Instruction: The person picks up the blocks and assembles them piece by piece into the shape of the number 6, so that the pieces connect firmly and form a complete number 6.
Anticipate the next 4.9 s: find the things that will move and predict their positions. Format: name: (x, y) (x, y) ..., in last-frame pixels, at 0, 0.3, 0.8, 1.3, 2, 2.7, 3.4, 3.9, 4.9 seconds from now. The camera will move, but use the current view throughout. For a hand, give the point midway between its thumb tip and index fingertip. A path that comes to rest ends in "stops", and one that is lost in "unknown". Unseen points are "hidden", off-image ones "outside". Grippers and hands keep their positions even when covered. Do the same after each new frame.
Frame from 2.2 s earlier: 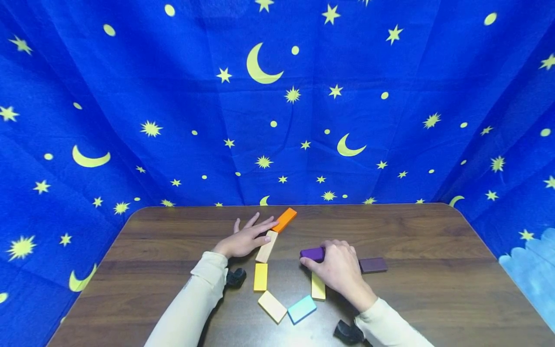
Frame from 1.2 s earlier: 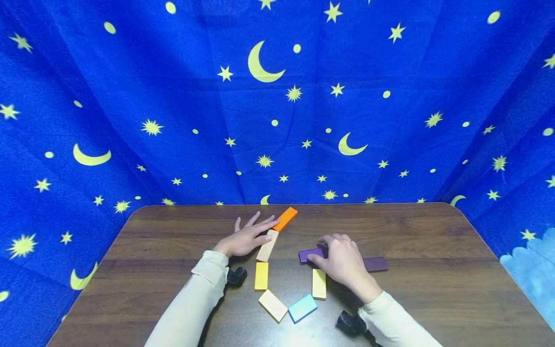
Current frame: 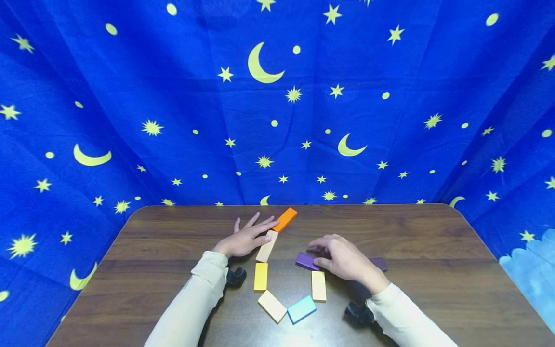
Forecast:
right hand: (309, 255) (304, 258) (304, 258) (322, 254) (357, 257) (370, 258) (370, 264) stops

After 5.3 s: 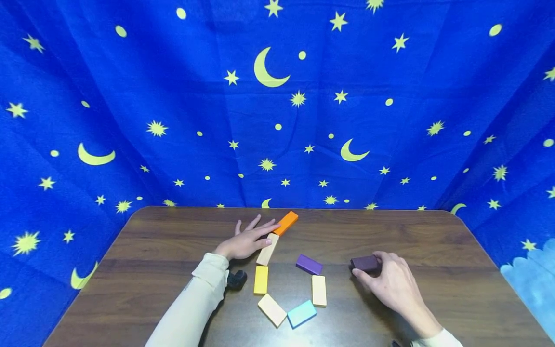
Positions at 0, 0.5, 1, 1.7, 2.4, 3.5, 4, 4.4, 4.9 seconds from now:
dark brownish-purple block: (365, 263) (352, 261) (335, 257) (314, 258) (301, 256) (288, 258) (284, 259) (282, 261) (282, 263)
right hand: (363, 263) (351, 259) (333, 257) (312, 258) (298, 257) (285, 259) (281, 261) stops

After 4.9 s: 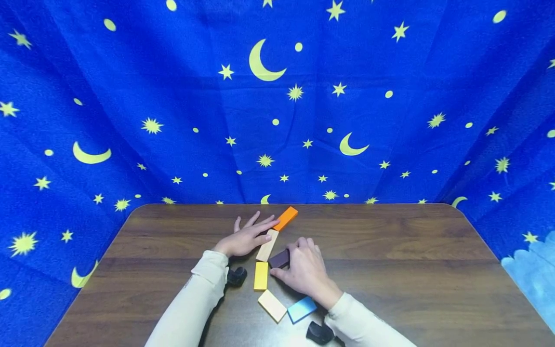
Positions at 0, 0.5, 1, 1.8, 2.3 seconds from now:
right hand: (277, 261) (278, 262) (283, 258) (308, 256) (307, 258)

